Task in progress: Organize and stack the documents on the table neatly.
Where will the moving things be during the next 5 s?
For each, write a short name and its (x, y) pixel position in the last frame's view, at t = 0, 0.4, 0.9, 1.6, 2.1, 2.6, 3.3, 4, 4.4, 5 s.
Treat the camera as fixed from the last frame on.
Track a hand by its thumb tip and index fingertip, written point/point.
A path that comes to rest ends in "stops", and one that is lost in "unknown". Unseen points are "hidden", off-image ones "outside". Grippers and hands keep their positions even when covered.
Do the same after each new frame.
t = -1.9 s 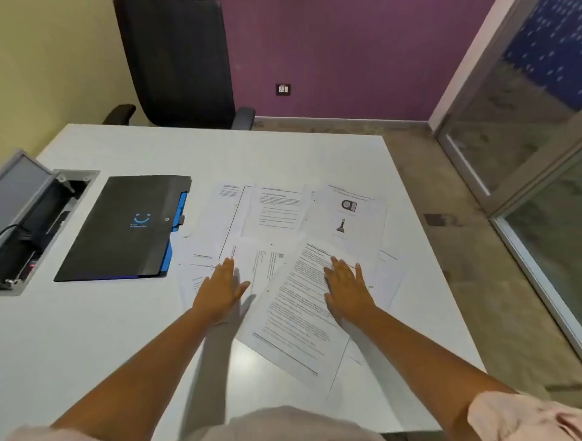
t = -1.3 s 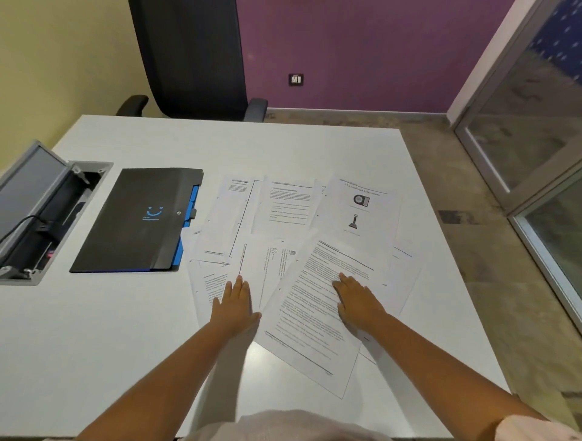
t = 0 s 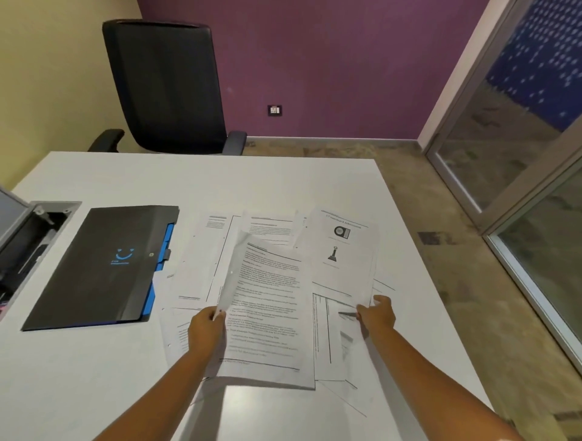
dense text sheet: (266, 309) (270, 313) (270, 302) (265, 302) (293, 310) (296, 258) (301, 288) (214, 312) (183, 345) (161, 379)
sheet with two pictures: (337, 256) (345, 261) (345, 265) (320, 308) hidden hidden hidden hidden hidden hidden
sheet with icons and ruled lines: (326, 336) (326, 336) (326, 336) (326, 336) (326, 336) (326, 336) (326, 336) (326, 336) (285, 337) (307, 281)
left hand: (221, 312)/(221, 314) (224, 315)/(224, 317) (223, 312)/(231, 317) (249, 340)/(242, 338) (251, 345)/(250, 339) (260, 306)/(261, 290) (262, 285)/(261, 271) (184, 331)/(176, 330) (152, 368)/(138, 376) (214, 307)/(192, 282)
right hand: (359, 307)/(375, 299) (380, 317)/(386, 314) (367, 309)/(367, 313) (351, 330)/(349, 336) (347, 322)/(348, 329) (341, 314)/(342, 297) (320, 305)/(326, 294) (331, 323)/(340, 323) (325, 335)/(341, 345) (359, 248)/(356, 243)

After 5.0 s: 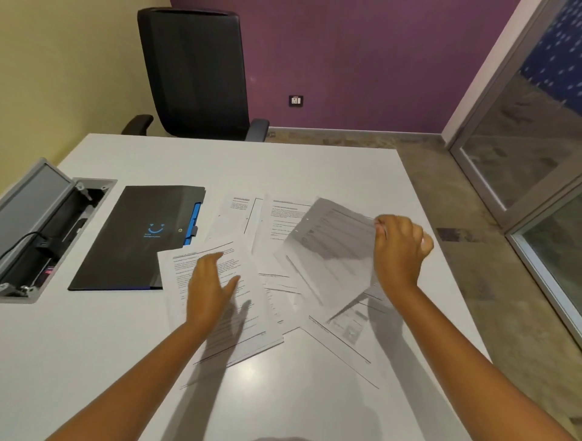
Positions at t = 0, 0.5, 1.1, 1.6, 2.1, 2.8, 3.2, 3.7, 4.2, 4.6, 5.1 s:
sheet with icons and ruled lines: (329, 255) (293, 219) (258, 242) (275, 259) (259, 292) (248, 231) hidden hidden hidden hidden hidden
text sheet with handwritten notes: (374, 244) (374, 244) (360, 255) (372, 253) (302, 270) (294, 255) (316, 274) (292, 264) (226, 285) (225, 303) (228, 281)
left hand: (239, 277)/(220, 253) (246, 243)/(244, 238) (231, 273)/(224, 275) (241, 287)/(236, 290) (234, 291)/(233, 303) (253, 288)/(256, 282) (267, 283)/(271, 275) (253, 299)/(249, 296) (192, 317)/(188, 329) (188, 337)/(169, 336) (195, 323)/(193, 324)
right hand: (380, 227)/(377, 223) (350, 190)/(352, 177) (381, 302)/(382, 312) (400, 299)/(396, 299) (346, 313)/(342, 309) (336, 301)/(334, 287) (328, 278)/(331, 264) (328, 301)/(325, 288) (276, 303)/(274, 296) (268, 318)/(271, 312) (280, 310)/(275, 298)

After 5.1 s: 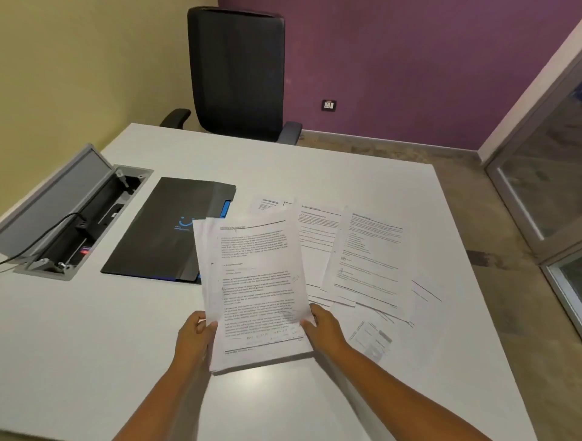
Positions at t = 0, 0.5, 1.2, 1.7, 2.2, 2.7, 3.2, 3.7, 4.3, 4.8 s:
text sheet with handwritten notes: (259, 286) (300, 267) (273, 276) (245, 314) (246, 305) stops
sheet with bullet list: (369, 261) (369, 261) (369, 261) (369, 261) (375, 256) (359, 239) (297, 272) (296, 272) (311, 272) (339, 281)
sheet with paragraph and answer lines: (316, 241) (316, 241) (316, 241) (316, 241) (316, 241) (316, 241) (316, 241) (336, 250) (361, 279) (370, 275)
left hand: (217, 322)/(215, 322) (256, 297)/(257, 291) (232, 293)/(230, 292) (190, 324)/(176, 314) (222, 304)/(205, 284) (248, 288)/(243, 282) (235, 285)/(251, 295) (250, 310)/(250, 303) (260, 309)/(261, 302) (288, 319)/(289, 316)
right hand: (302, 319)/(298, 307) (307, 289)/(308, 280) (322, 306)/(323, 281) (402, 308)/(416, 302) (381, 300)/(382, 314) (357, 289)/(352, 292) (326, 314)/(332, 325) (361, 292)/(367, 290) (389, 321)/(387, 326) (360, 329)/(359, 317)

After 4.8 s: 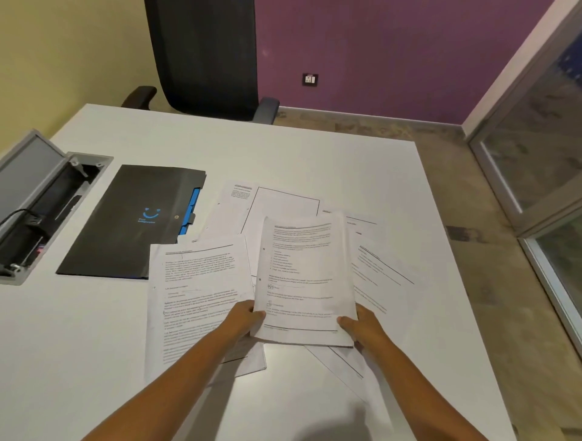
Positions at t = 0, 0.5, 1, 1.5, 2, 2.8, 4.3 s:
sheet with bullet list: (303, 280) (308, 264) (308, 252) (303, 246) (223, 295) (220, 243) (220, 313)
left hand: (262, 312)/(264, 308) (274, 272)/(269, 257) (272, 244)/(264, 228) (269, 266)/(264, 256) (181, 308)/(174, 306) (188, 283)/(181, 268) (197, 300)/(188, 284)
right hand: (337, 318)/(336, 305) (331, 287)/(338, 267) (333, 260)/(340, 248) (327, 287)/(333, 277) (257, 309)/(264, 302) (274, 299)/(267, 281) (332, 338)/(356, 309)

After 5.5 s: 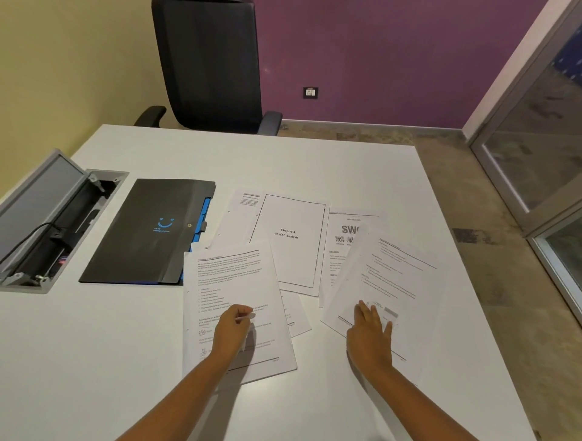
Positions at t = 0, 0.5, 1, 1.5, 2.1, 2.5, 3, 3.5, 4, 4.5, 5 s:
sheet with grey matrix diagram: (382, 293) (386, 296) (379, 293) (376, 297) (318, 306) (324, 306) (302, 303) (306, 302) (287, 274) (305, 299) (301, 283)
sheet with organization chart: hidden hidden hidden (411, 267) (411, 267) (393, 274) (391, 235) (360, 274) (318, 305) (372, 332) (359, 326)
left hand: (246, 317)/(251, 311) (260, 306)/(266, 300) (258, 309)/(265, 304) (276, 303)/(281, 309) (265, 322)/(271, 321) (280, 326)/(281, 326) (262, 324)/(257, 327) (259, 319)/(261, 320) (267, 299)/(274, 318) (303, 342)/(301, 328) (317, 330)/(311, 324)
right hand: (353, 327)/(360, 301) (393, 315)/(440, 320) (416, 315)/(421, 317) (415, 315)/(411, 319) (378, 315)/(393, 316) (402, 318)/(403, 324) (426, 284)/(419, 282) (409, 244)/(393, 250) (322, 233)/(318, 219) (337, 315)/(346, 297) (370, 323)/(400, 311)

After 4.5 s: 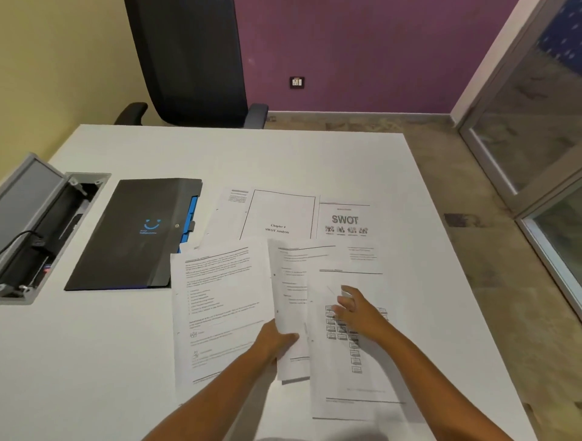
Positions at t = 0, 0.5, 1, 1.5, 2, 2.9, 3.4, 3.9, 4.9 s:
sheet with grey matrix diagram: (296, 296) (290, 279) (302, 166) (294, 242) (309, 197) (305, 225) (304, 234) (296, 227) hidden
sheet with organization chart: (353, 338) (340, 331) (326, 269) (290, 295) (298, 247) (291, 273) (285, 297) (281, 257) (222, 314)
left hand: (297, 338)/(295, 323) (311, 325)/(305, 318) (283, 280)/(285, 270) (270, 266)/(269, 254) (270, 235)/(269, 226) unknown
right hand: (330, 309)/(339, 289) (364, 314)/(393, 300) (370, 252)/(377, 240) (347, 250)/(352, 239) (362, 220)/(369, 211) unknown

